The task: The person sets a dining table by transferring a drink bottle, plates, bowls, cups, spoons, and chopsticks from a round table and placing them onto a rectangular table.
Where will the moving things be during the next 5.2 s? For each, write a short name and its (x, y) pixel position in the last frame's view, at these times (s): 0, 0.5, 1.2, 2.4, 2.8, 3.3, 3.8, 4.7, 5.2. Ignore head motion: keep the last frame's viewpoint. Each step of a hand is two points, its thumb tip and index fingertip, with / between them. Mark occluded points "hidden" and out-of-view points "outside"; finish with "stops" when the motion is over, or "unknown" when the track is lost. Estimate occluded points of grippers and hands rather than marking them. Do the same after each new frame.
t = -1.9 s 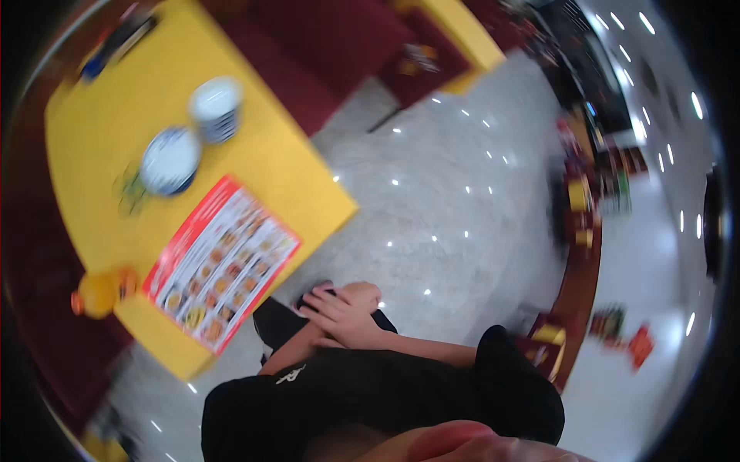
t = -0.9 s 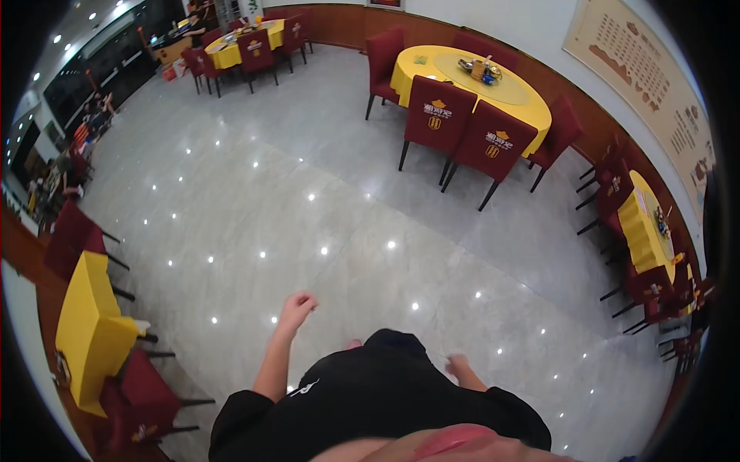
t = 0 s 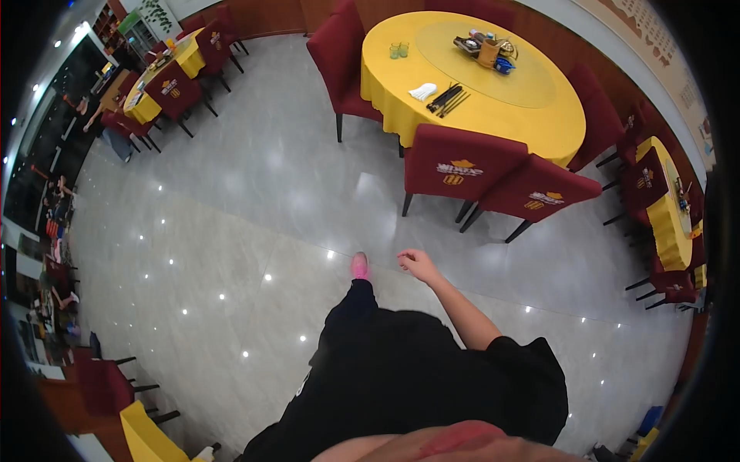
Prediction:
pair of green drinking glasses: (394, 51) (394, 51) (394, 51) (389, 42) (378, 27) (378, 102) (469, 305) outside outside
pair of green drinking glasses: (404, 50) (404, 50) (404, 50) (401, 45) (380, 32) (353, 119) (403, 331) outside outside
left hand: (313, 378)/(313, 382) (305, 128)/(306, 133) (383, 58)/(380, 54) (381, 40)/(390, 40) (363, 21)/(381, 23) (359, 85)/(373, 97) (455, 279)/(461, 303) outside outside
right hand: (400, 258)/(397, 258) (378, 145)/(375, 146) (403, 60)/(410, 61) (390, 45)/(397, 41) (374, 32)/(384, 25) (348, 101)/(365, 104) (408, 297)/(415, 321) outside outside

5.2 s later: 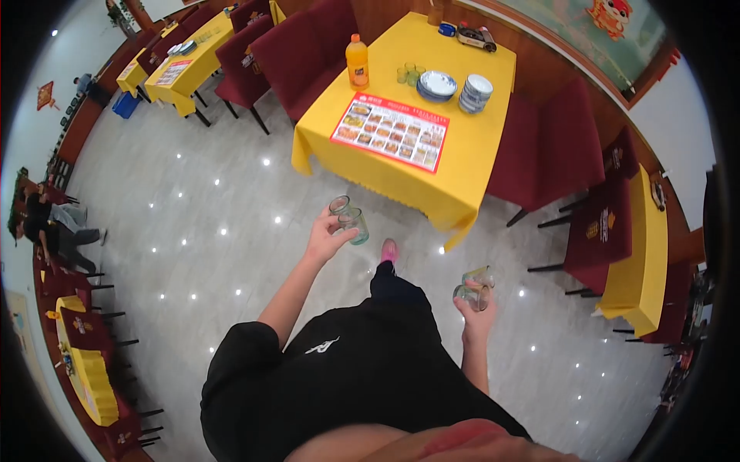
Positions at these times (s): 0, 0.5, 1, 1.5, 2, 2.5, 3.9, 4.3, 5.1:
pair of green drinking glasses: (349, 219) (397, 43) (409, 24) (385, 44) (385, 43) (389, 49) (379, 48) (379, 46) (403, 46)
pair of green drinking glasses: (474, 289) (467, 150) (430, 128) (411, 105) (398, 75) (389, 59) (385, 49) (390, 51) (410, 43)
left hand: (355, 234)/(352, 224) (399, 55)/(394, 60) (404, 39)/(401, 37) (381, 62)/(389, 57) (386, 53)/(390, 45) (389, 54)/(393, 50) (374, 58)/(378, 51) (371, 58)/(378, 53) (281, 149)/(276, 148)
right hand: (454, 306)/(468, 287) (449, 157)/(460, 151) (414, 127)/(427, 133) (395, 108)/(413, 117) (384, 82)/(397, 84) (379, 67)/(388, 64) (387, 47)/(380, 44) (387, 46)/(385, 47) (425, 184)/(426, 187)

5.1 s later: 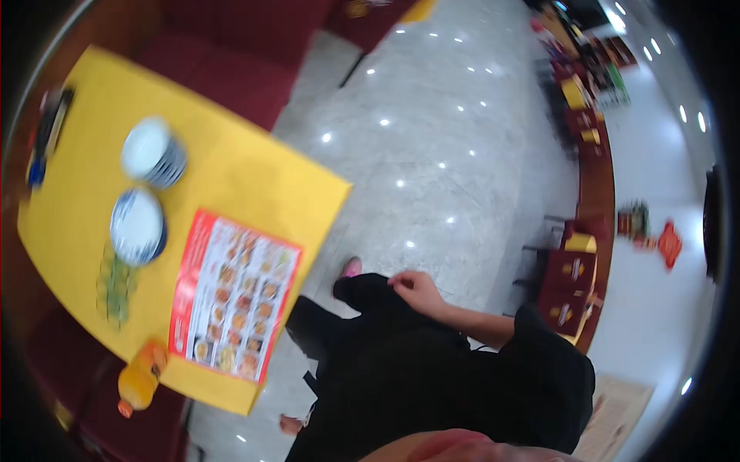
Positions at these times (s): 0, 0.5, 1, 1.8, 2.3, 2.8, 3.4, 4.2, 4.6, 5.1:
stack of white soup spoons: hidden hidden hidden (588, 260) (588, 260) (588, 261) (584, 262) (610, 248) (614, 237) (610, 235)
left hand: (279, 408)/(277, 412) (440, 218)/(436, 217) (549, 210)/(548, 209) (570, 171)/(569, 170) (597, 200)/(595, 200) (601, 230)/(599, 231) (599, 243)/(598, 243) (612, 252)/(609, 254) (617, 238)/(614, 237) (615, 233)/(613, 232)
right hand: (393, 286)/(388, 281) (543, 260)/(540, 255) (567, 240)/(566, 237) (595, 209)/(594, 208) (596, 230)/(595, 229) (590, 254)/(590, 262) (586, 259)/(587, 265) (613, 249)/(611, 251) (618, 238)/(615, 240) (612, 235)/(610, 237)

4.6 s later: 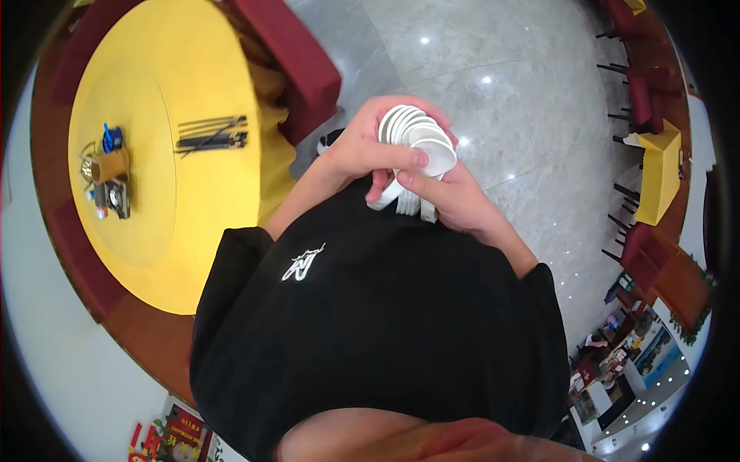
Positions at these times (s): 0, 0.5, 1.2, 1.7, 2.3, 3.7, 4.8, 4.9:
stack of white soup spoons: (414, 152) (582, 15) hidden hidden hidden hidden hidden hidden
left hand: (418, 157)/(436, 132) (593, 25)/(596, 26) unknown
right hand: (395, 175)/(380, 154) (570, 26)/(558, 18) unknown

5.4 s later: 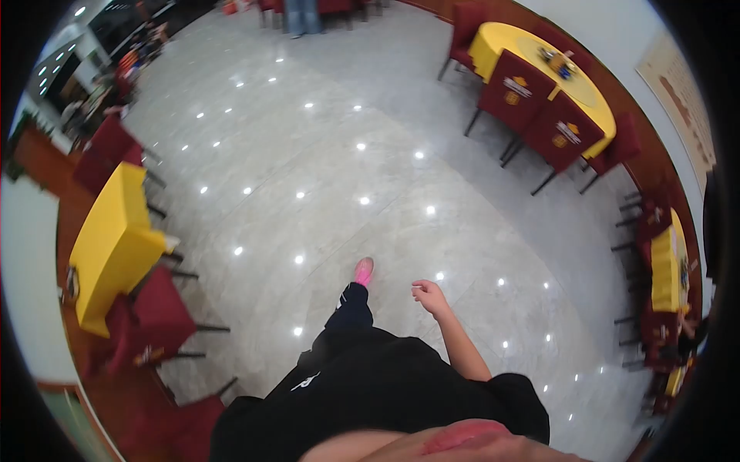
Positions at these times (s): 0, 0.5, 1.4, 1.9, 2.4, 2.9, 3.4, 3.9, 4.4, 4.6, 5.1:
bundle of black chopsticks: hidden (523, 64) (523, 64) (525, 63) (508, 54) (503, 51) (501, 50) (506, 29) (510, 21) (514, 21) (494, 35)
left hand: (295, 379)/(294, 384) (367, 147)/(366, 150) (380, 78)/(377, 81) (496, 33)/(497, 37) (501, 48)/(497, 52) (505, 50)/(502, 52) (505, 50)/(503, 52) (512, 29)/(510, 29) (513, 17)/(509, 15) (513, 14)/(508, 13) (485, 30)/(488, 30)
right hand: (414, 292)/(413, 287) (457, 285)/(457, 291) (465, 55)/(463, 59) (515, 61)/(526, 69) (507, 56)/(513, 56) (501, 53)/(503, 53) (502, 52)/(503, 52) (507, 29)/(509, 34) (507, 31)/(505, 28) (502, 28)/(503, 26) (479, 30)/(478, 32)

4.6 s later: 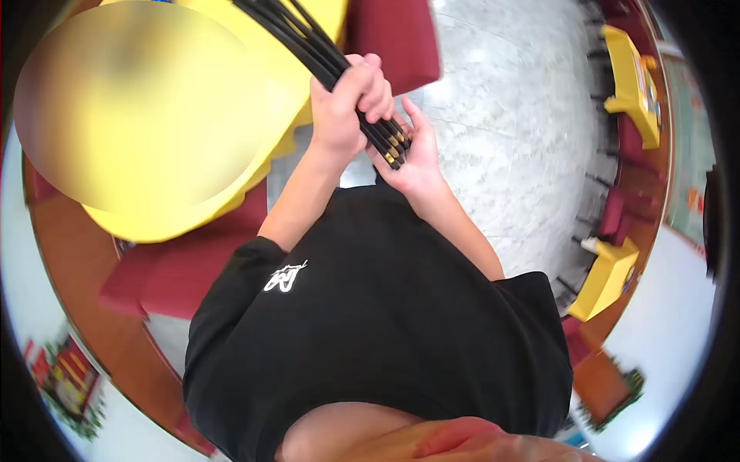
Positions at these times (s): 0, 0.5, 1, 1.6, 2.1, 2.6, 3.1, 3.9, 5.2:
bundle of black chopsticks: (327, 67) (649, 137) (672, 107) (671, 101) (671, 76) (675, 82) (661, 105) (654, 103) (657, 109)
left hand: (365, 66)/(354, 97) (604, 136)/(600, 131) (641, 106)/(635, 99) (657, 103)/(655, 101) (659, 76)/(656, 72) (665, 84)/(664, 81) (652, 96)/(648, 95) (642, 97)/(640, 95) (643, 96)/(642, 95)
right hand: (407, 101)/(378, 106) (580, 147)/(570, 146) (620, 110)/(615, 107) (637, 94)/(637, 98) (646, 75)/(644, 77) (657, 77)/(656, 78) (648, 100)/(647, 102) (641, 96)/(640, 99) (644, 103)/(645, 111)

